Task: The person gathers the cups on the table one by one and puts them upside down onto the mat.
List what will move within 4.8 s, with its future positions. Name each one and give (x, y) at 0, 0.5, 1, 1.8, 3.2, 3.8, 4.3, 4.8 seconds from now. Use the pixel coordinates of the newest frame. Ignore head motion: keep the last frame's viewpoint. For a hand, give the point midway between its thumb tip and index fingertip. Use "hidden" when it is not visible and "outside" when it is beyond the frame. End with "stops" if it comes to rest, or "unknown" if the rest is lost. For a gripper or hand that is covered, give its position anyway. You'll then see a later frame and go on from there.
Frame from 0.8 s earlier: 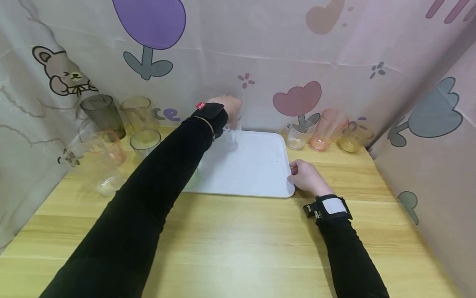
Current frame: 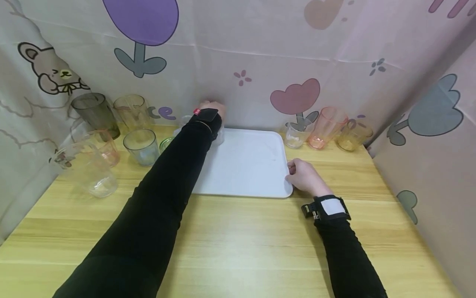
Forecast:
clear glass cup: (216, 132) (215, 133) (212, 131) (202, 128) stops
left hand: (221, 120) (222, 123) (242, 112) (255, 165) (248, 198) stops
right hand: (293, 172) (292, 172) (292, 172) (309, 145) (307, 137) (305, 132) stops

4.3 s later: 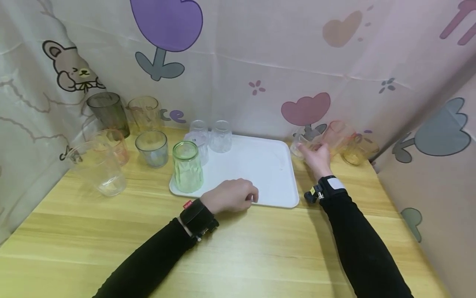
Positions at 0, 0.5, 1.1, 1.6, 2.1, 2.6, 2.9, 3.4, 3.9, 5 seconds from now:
clear glass cup: (303, 144) (304, 140) (284, 153) (266, 161) (266, 156) (268, 149) (257, 142) (244, 138) (232, 145) (224, 152)
left hand: (256, 206) (257, 205) (260, 176) (264, 168) (265, 162) (268, 149) (261, 141) (252, 136) (241, 142) (233, 145)
right hand: (314, 142) (316, 142) (295, 153) (278, 162) (274, 157) (283, 150) (296, 148) (298, 170) (298, 176) (298, 176)

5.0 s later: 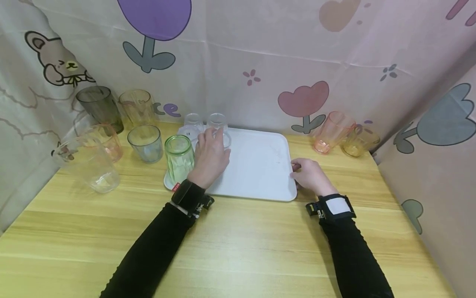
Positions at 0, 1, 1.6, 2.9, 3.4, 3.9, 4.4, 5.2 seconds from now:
tall pink glass cup: (332, 132) (332, 132) (332, 132) (332, 131) (333, 131) (331, 133) (321, 124) (304, 121)
left hand: (228, 138) (236, 141) (264, 167) (270, 201) (270, 201) (270, 201) (269, 201) (276, 160)
right hand: (296, 170) (296, 169) (308, 143) (351, 124) (345, 126) (342, 125) (343, 118) (322, 112)

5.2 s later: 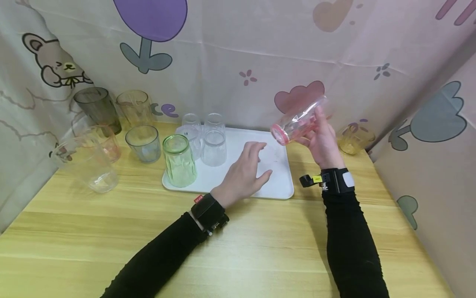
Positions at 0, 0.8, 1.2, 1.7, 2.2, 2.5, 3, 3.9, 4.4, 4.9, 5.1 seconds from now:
tall pink glass cup: (300, 120) (264, 139) (262, 139) (251, 128) (234, 130) (232, 139) (223, 156) (217, 166) stops
left hand: (272, 159) (262, 146) (262, 146) (250, 130) (240, 122) (239, 125) (234, 143) (226, 152) (224, 152) (221, 153) (224, 150)
right hand: (317, 111) (275, 126) (272, 126) (276, 130) (293, 140) (293, 149) (291, 156) stops

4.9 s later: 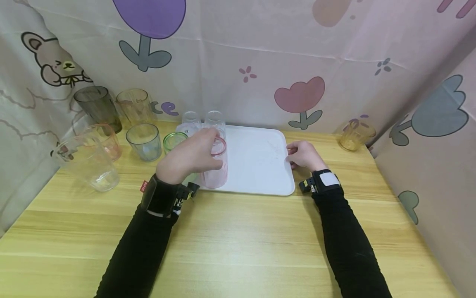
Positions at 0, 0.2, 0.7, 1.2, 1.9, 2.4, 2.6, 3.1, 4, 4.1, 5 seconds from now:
short amber glass cup: (357, 135) (357, 135) (357, 135) (357, 135) (357, 135) (355, 135) (355, 135) (353, 134) (326, 120) (320, 119) (282, 134)
left hand: (221, 151) (224, 147) (249, 136) (269, 175) (260, 194) (257, 194) (258, 194) (258, 194) (258, 195) (259, 194) (269, 181)
right hand: (291, 153) (291, 153) (294, 131) (340, 106) (377, 128) (371, 133) (370, 133) (366, 133) (337, 116) (329, 115) (290, 132)

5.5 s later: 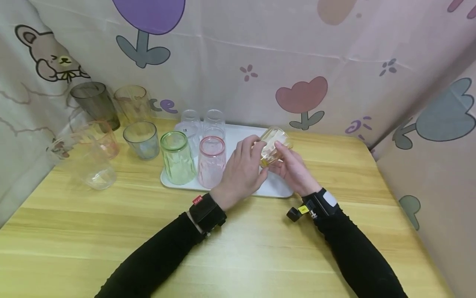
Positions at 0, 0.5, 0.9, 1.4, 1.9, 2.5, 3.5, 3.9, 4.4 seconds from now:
short amber glass cup: (271, 147) (270, 148) (269, 141) (275, 135) (256, 127) (240, 127) stops
left hand: (269, 157) (269, 160) (269, 151) (281, 135) (269, 121) (249, 115) (250, 121) (254, 109) (227, 98)
right hand: (277, 142) (274, 143) (279, 140) (298, 145) (293, 162) stops

